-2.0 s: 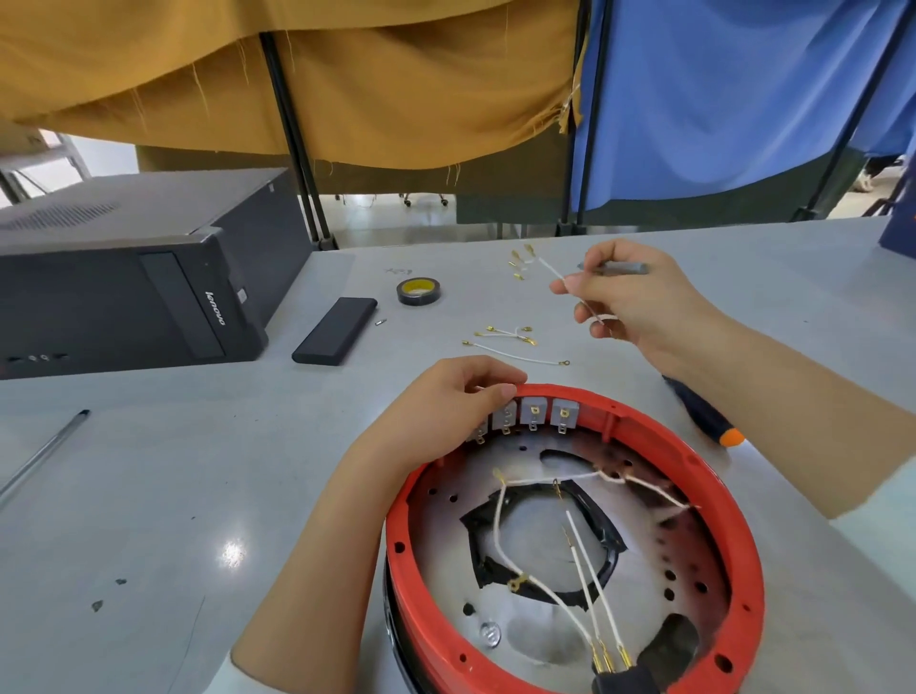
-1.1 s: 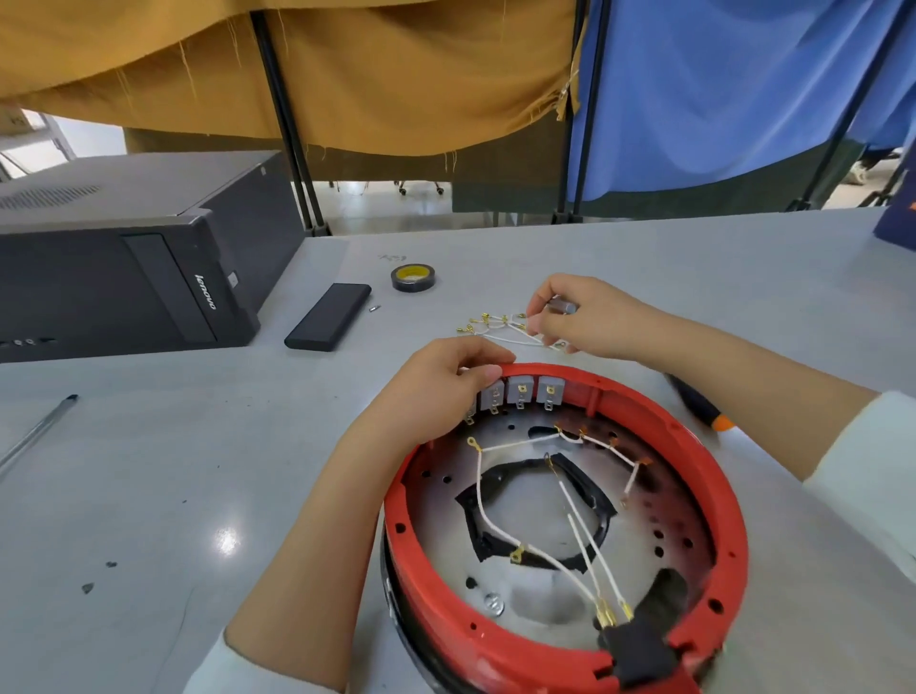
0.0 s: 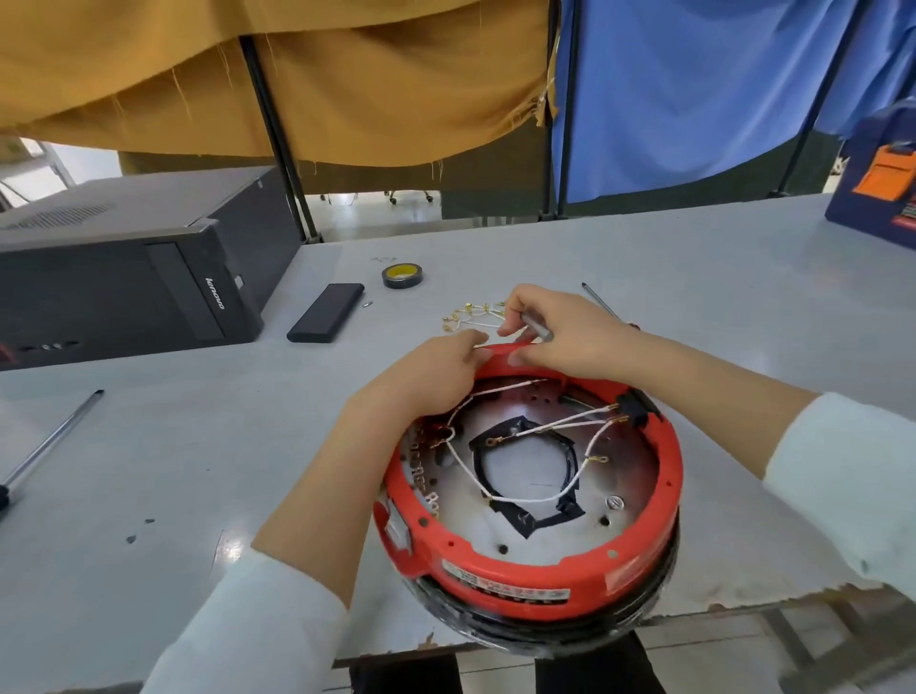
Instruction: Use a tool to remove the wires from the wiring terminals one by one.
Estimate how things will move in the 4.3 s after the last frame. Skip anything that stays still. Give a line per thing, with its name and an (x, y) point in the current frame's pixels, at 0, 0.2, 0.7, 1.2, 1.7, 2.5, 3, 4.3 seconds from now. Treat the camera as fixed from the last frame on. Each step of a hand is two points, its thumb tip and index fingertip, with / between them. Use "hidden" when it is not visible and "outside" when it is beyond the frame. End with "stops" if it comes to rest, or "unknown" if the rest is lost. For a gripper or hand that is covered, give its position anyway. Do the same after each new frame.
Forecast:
round red cooker base: (530, 489) (502, 477) (514, 468) (506, 465) (516, 466) stops
slim silver hand tool: (535, 325) (551, 326) (551, 329) (515, 293) (516, 304) (520, 301) (522, 305) (498, 294)
black wiring terminal module: (635, 406) (571, 377) (511, 343) (484, 339) stops
longer single white wire: (551, 425) (516, 410) (498, 398) (482, 400) stops
short single white wire: (577, 425) (536, 401) (507, 384) (489, 378) stops
long white multi-terminal wire harness: (490, 495) (488, 486) (525, 472) (504, 465) stops
left hand: (488, 347)/(486, 329) (420, 357)/(423, 359) (430, 368)/(413, 361) (458, 332)/(482, 322) (466, 339)/(484, 317) (470, 341)/(485, 316) (470, 342)/(488, 317) (460, 344)/(483, 319)
right hand: (506, 362)/(508, 333) (521, 348)/(522, 333) (539, 341)/(526, 337) (487, 252)/(475, 307) (484, 278)/(514, 305) (471, 304)/(506, 311) (475, 313)/(504, 315) (473, 304)/(493, 304)

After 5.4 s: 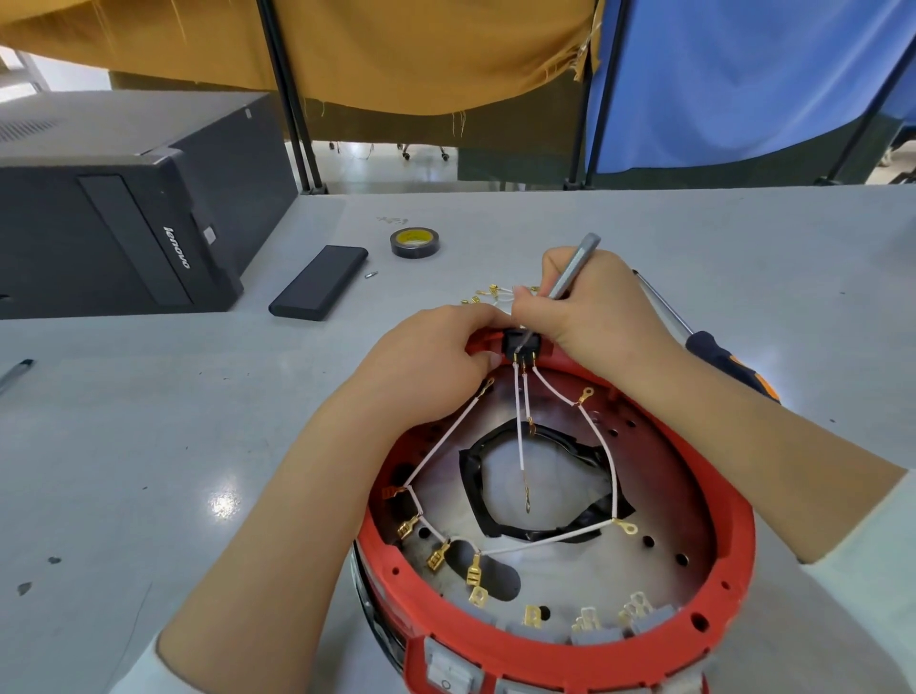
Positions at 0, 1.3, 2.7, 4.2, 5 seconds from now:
slim silver hand tool: (558, 288) (536, 282) (537, 416) (550, 271) (560, 297)
longer single white wire: (520, 434) (520, 434) (521, 497) (544, 314) hidden
right hand: (512, 292)/(556, 305) (512, 272)/(549, 293) (533, 461)/(524, 444) (527, 283)/(534, 277) (520, 268)/(557, 319)

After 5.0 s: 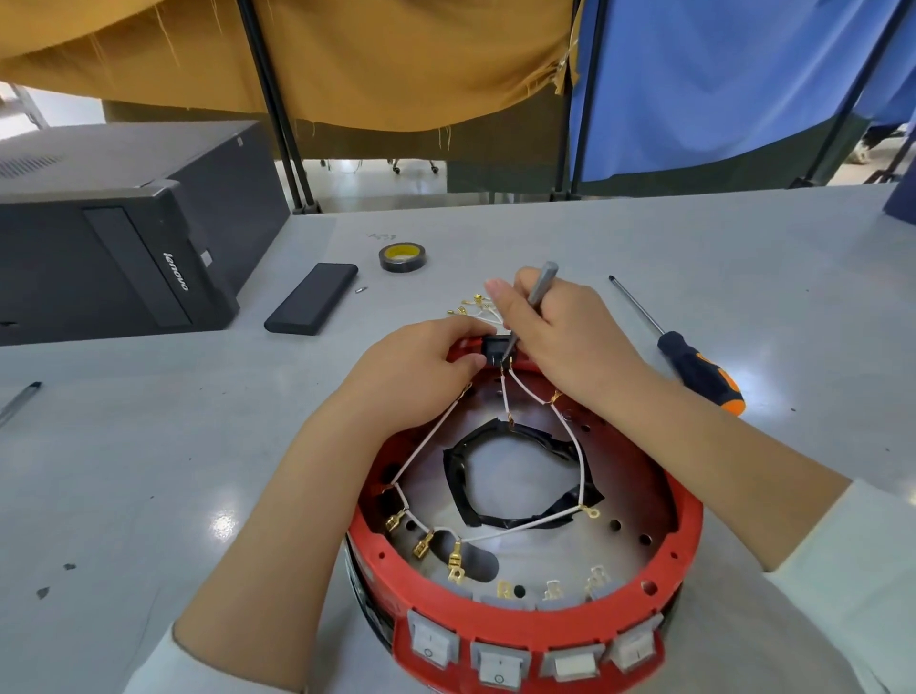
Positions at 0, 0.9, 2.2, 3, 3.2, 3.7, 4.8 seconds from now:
slim silver hand tool: (530, 305) (526, 308) (534, 358) (538, 401) (543, 381) (549, 286) (548, 294)
short single white wire: (505, 398) (505, 398) (503, 396) (506, 423) (503, 390) (533, 315) hidden
right hand: (493, 279)/(528, 325) (484, 293)/(529, 326) (464, 341)/(487, 366) (530, 412)/(516, 398) (510, 411)/(522, 392) (534, 315)/(542, 297) (516, 258)/(528, 311)

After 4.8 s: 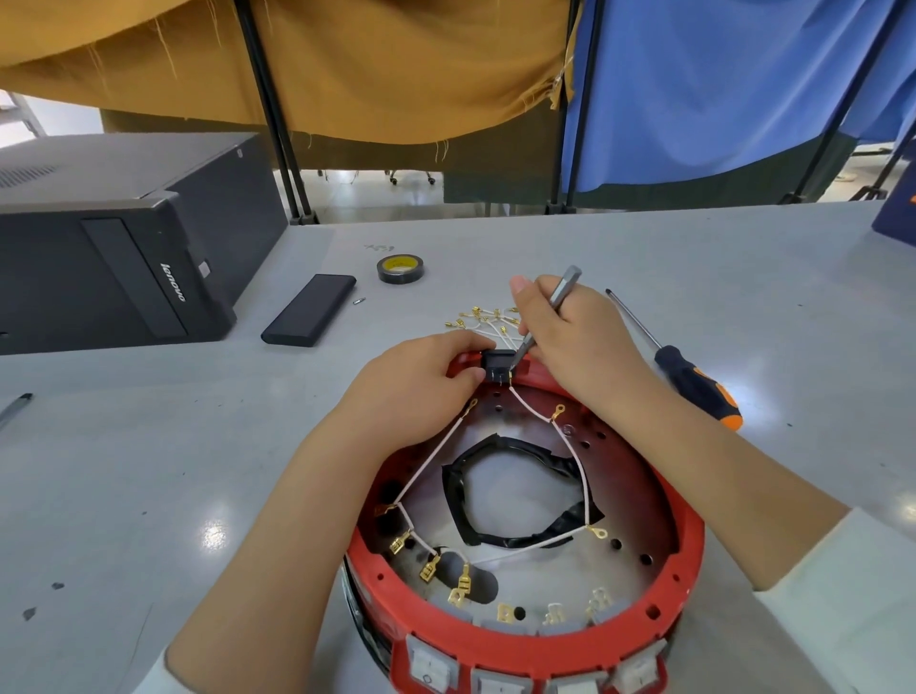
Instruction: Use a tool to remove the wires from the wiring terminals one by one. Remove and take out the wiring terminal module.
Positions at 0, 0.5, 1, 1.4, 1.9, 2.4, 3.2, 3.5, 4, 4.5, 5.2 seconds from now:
slim silver hand tool: (548, 309) (538, 309) (545, 302) (526, 304) (565, 310) (550, 318) (544, 323) (573, 296) (553, 398) (610, 348) (639, 249)
long white multi-terminal wire harness: (530, 548) (530, 548) (530, 548) (530, 548) (530, 548) (530, 548) (530, 548) (530, 548) (521, 573) (583, 545) (554, 337)
left hand: (478, 362)/(497, 336) (478, 362)/(497, 335) (479, 361)/(496, 334) (479, 363)/(498, 334) (478, 364)/(498, 336) (479, 362)/(498, 333) (479, 362)/(499, 333) (479, 361)/(496, 335) (478, 362)/(495, 337) (479, 363)/(496, 336) (456, 339)/(489, 335)
right hand: (516, 273)/(528, 326) (497, 296)/(546, 328) (518, 277)/(553, 322) (505, 296)/(531, 315) (521, 313)/(552, 333) (510, 320)/(544, 340) (504, 325)/(537, 341) (519, 283)/(550, 312) (515, 441)/(541, 414) (556, 378)/(583, 364) (593, 278)/(628, 254)

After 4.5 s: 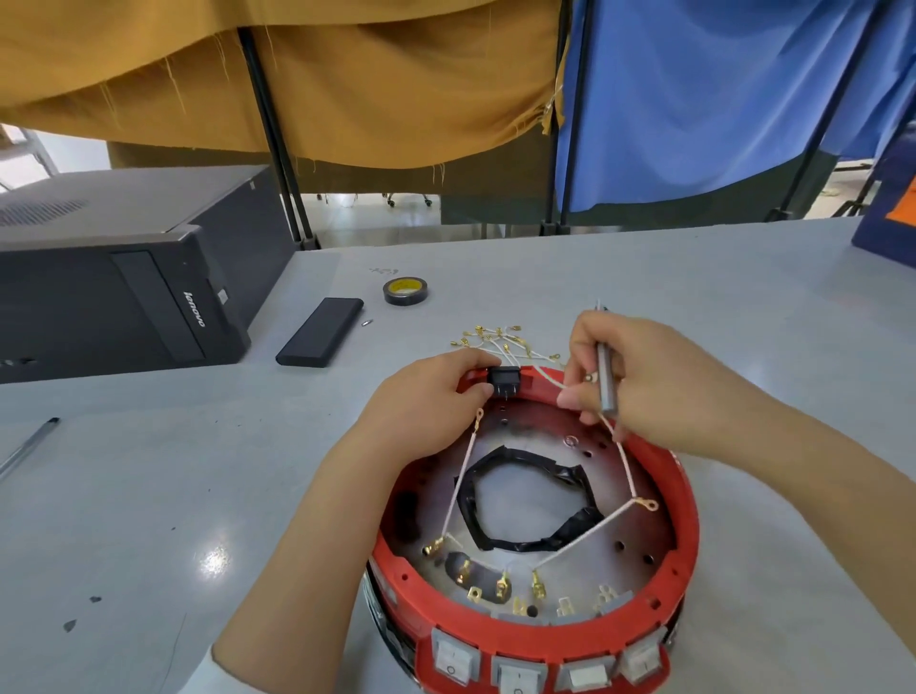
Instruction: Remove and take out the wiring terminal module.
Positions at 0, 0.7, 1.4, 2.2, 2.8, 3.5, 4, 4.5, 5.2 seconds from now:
slim silver hand tool: (605, 365) (629, 271) (573, 311) (624, 330) (615, 371) (610, 362) stops
black wiring terminal module: (504, 379) (504, 379) (504, 379) (504, 379) (504, 379) (488, 389) (485, 392) (495, 385) (505, 380)
long white multi-terminal wire harness: (587, 534) (554, 358) (482, 304) (498, 331) stops
left hand: (485, 381)/(500, 355) (463, 359)/(493, 355) (471, 367)/(495, 354) (475, 369)/(497, 360) (476, 368)/(498, 360) (455, 375)/(479, 368) (473, 369)/(475, 394) (475, 368)/(487, 382) (496, 360)/(504, 366)
right hand: (557, 393)/(581, 379) (588, 299)/(619, 277) (536, 327)/(557, 313) (588, 315)/(606, 318) (594, 379)/(590, 370) (478, 392)/(487, 367) (469, 391)/(481, 370) (501, 390)/(514, 376) (510, 384)/(524, 362)

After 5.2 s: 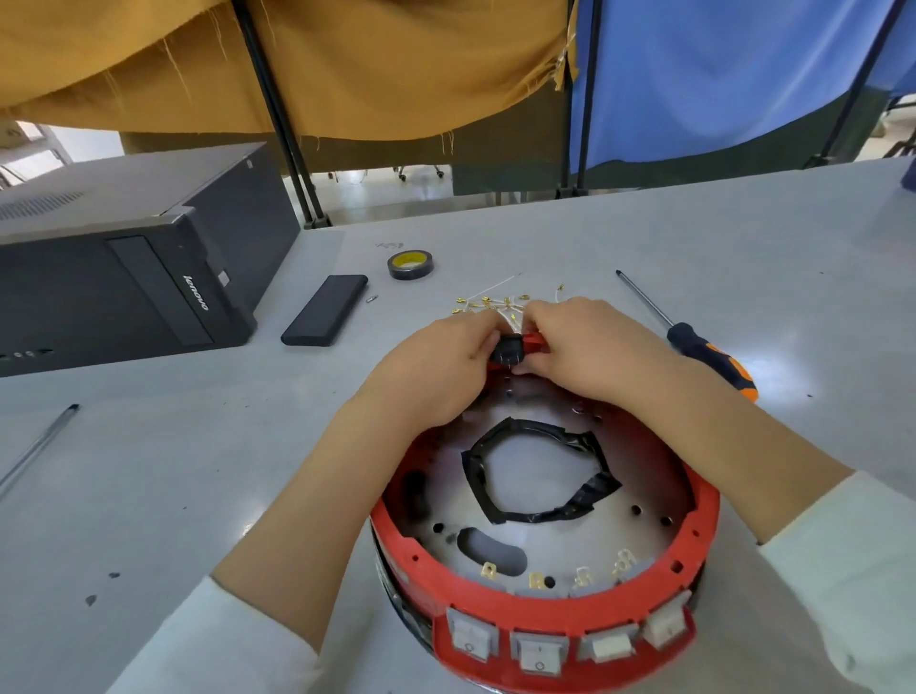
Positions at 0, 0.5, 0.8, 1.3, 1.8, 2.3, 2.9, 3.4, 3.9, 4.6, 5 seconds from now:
black wiring terminal module: (508, 349) (518, 353) (519, 349) (512, 347) (496, 349) (507, 344) (521, 348) (521, 346) (504, 354) (494, 329) (527, 273)
left hand: (498, 329)/(508, 335) (524, 348)/(500, 331) (526, 347)/(501, 336) (527, 355)/(494, 337) (473, 356)/(484, 353) (481, 361)/(501, 337) (528, 347)/(509, 319) (531, 344)/(512, 321) (492, 369)/(487, 341) (464, 369)/(481, 347) (489, 372)/(506, 347)
right hand: (516, 354)/(530, 330) (532, 350)/(538, 348) (532, 348)/(542, 350) (530, 351)/(536, 345) (479, 352)/(493, 316) (495, 361)/(519, 326) (535, 347)/(533, 337) (536, 345)/(533, 337) (494, 364)/(501, 335) (478, 332)/(511, 319) (502, 282)/(529, 284)

